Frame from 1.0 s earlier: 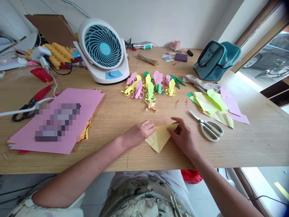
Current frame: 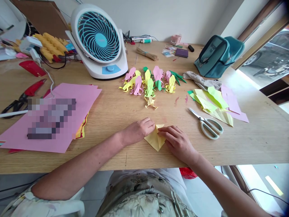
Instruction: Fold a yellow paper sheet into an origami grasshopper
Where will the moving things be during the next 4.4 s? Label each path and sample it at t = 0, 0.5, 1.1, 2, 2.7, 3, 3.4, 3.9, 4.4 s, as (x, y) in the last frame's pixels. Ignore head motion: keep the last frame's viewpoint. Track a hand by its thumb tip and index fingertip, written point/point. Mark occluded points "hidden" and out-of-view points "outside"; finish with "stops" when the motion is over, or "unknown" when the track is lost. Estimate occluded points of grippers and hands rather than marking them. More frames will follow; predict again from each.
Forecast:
right hand: (165, 137)/(158, 136) (166, 141)/(158, 138) (166, 142)/(157, 139) (166, 143)/(158, 139) (166, 143)/(158, 139) (166, 144)/(158, 139) (167, 144)/(158, 140) (168, 142)/(159, 138) (168, 131)/(165, 127)

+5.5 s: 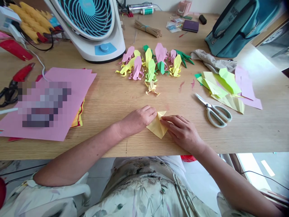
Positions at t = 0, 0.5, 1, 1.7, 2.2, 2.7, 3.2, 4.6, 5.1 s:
left hand: (151, 117)/(156, 116) (152, 117)/(155, 116) (152, 117)/(155, 116) (151, 118)/(156, 117) (152, 123)/(161, 118) (152, 124)/(161, 118) (153, 128)/(161, 120) stops
right hand: (169, 128)/(159, 123) (171, 131)/(161, 128) (170, 131)/(162, 129) (170, 132)/(162, 130) (170, 132)/(162, 129) (170, 132)/(161, 130) (170, 133)/(160, 130) stops

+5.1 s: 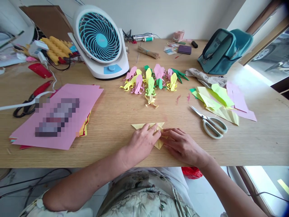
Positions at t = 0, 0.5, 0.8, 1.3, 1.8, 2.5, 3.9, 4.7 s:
left hand: (153, 138)/(159, 132) (155, 137)/(162, 127) (160, 139)/(163, 128) (163, 142)/(163, 129) (166, 148)/(164, 129) (174, 157)/(163, 129) (171, 153)/(163, 130) (170, 162)/(165, 135)
right hand: (168, 144)/(158, 141) (170, 151)/(163, 147) (173, 142)/(165, 136) (173, 137)/(165, 132) (173, 144)/(165, 136) (171, 146)/(165, 136) (166, 152)/(160, 137) (173, 141)/(164, 136)

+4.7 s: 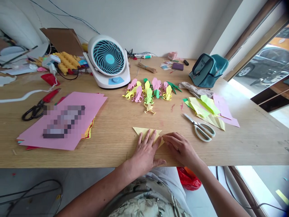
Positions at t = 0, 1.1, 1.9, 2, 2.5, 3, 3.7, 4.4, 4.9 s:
folded yellow paper: (152, 136) (152, 138) (151, 137) (150, 137) (149, 137) (151, 142) (153, 134) (156, 117) (153, 118)
left hand: (166, 162)/(162, 138) (158, 177)/(156, 147) (153, 168)/(155, 148) (153, 168)/(155, 148) (153, 168)/(155, 149) (149, 173)/(155, 155) (149, 155)/(146, 130) (150, 118)/(150, 117) (154, 127)/(153, 122)
right hand: (168, 143)/(161, 138) (164, 138)/(154, 132) (159, 136)/(157, 125) (159, 136)/(157, 127) (159, 137)/(156, 129) (158, 140)/(159, 137) (159, 135)/(161, 137) (152, 125)/(154, 125) (157, 120)/(159, 124)

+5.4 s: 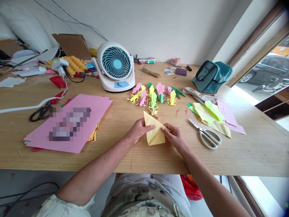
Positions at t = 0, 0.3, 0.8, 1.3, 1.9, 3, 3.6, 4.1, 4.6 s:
folded yellow paper: (154, 131) (154, 134) stops

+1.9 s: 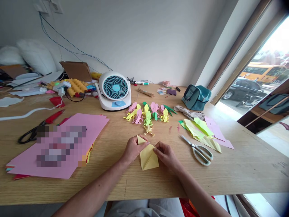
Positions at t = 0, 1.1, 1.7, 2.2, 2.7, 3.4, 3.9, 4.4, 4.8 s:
folded yellow paper: (148, 155) (149, 153) (150, 155) (149, 153) (150, 154) (155, 168) (153, 173) (159, 168) (158, 172)
left hand: (150, 142)/(147, 142) (152, 147)/(149, 146) (152, 147)/(150, 146) (151, 145)/(148, 143) (150, 144)/(148, 142) (146, 171)/(152, 156) (147, 170)/(152, 172) (147, 168)/(150, 172) (146, 175)/(153, 171)
right hand: (153, 148)/(155, 152) (154, 147)/(156, 151) (155, 148)/(156, 153) (155, 149)/(155, 150) (156, 149)/(156, 151) (152, 156)/(149, 158) (163, 169)/(158, 166) (146, 206)/(143, 186) (157, 201)/(150, 191)

